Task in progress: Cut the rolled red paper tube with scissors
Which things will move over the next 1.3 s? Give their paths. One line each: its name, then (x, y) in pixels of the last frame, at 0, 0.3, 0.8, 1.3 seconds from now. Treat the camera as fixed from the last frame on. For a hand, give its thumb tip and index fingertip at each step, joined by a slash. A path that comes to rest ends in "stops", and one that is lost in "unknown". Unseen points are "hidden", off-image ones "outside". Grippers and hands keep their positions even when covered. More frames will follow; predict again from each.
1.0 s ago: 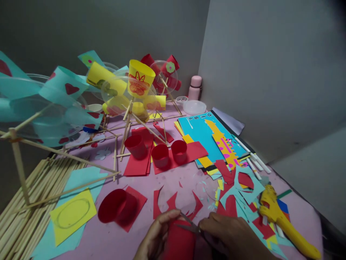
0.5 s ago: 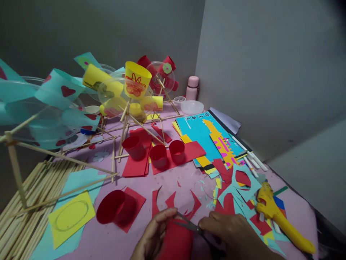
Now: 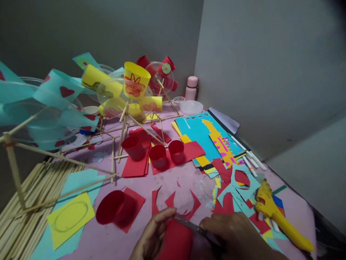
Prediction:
black-handled scissors: (202, 231) (204, 221) (203, 231) (207, 217)
right hand: (207, 253)/(207, 248) (205, 249)/(201, 236) (208, 251)/(203, 243) (194, 248)/(193, 226)

